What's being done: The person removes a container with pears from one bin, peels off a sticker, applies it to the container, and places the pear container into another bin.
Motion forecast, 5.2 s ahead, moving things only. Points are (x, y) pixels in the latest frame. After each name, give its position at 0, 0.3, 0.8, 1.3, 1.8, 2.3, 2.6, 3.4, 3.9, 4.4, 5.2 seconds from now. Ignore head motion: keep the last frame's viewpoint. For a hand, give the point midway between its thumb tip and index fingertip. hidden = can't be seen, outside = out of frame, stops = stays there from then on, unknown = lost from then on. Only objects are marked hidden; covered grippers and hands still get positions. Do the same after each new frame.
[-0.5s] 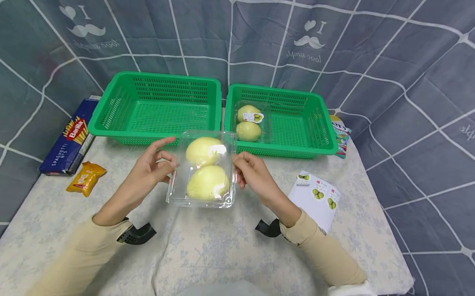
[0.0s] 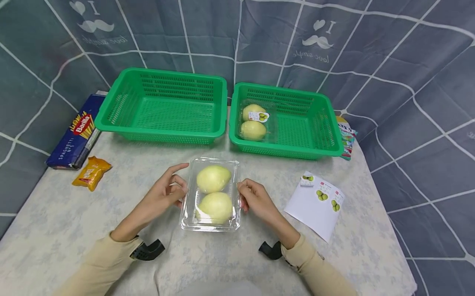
clear plastic container of pears: (212, 194) (217, 196) (216, 192) (217, 191) (217, 191) (217, 191) (217, 191) (223, 192) stops
white pear label sticker: (307, 180) (307, 180) (307, 180) (307, 180) (307, 180) (307, 180) (306, 178) (262, 173) (223, 184) stops
left hand: (184, 177) (190, 179) (191, 176) (190, 176) (189, 178) (189, 178) (190, 178) (203, 170) (217, 175) (214, 173) (207, 174)
right hand: (237, 191) (239, 193) (238, 188) (238, 188) (270, 177) (308, 173) (308, 176) (263, 174) (231, 183) (230, 185) (241, 180)

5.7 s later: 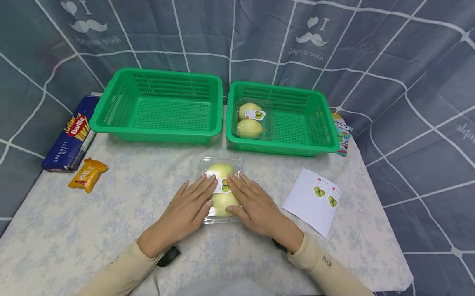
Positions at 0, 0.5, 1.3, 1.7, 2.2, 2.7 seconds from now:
clear plastic container of pears: (221, 191) (221, 191) (221, 191) (222, 192) (237, 186) hidden
white pear label sticker: (222, 185) (222, 185) (222, 186) (223, 186) (238, 180) hidden
left hand: (211, 192) (195, 182) (195, 181) (196, 181) (209, 172) unknown
right hand: (225, 194) (239, 181) (241, 184) (242, 186) (260, 179) unknown

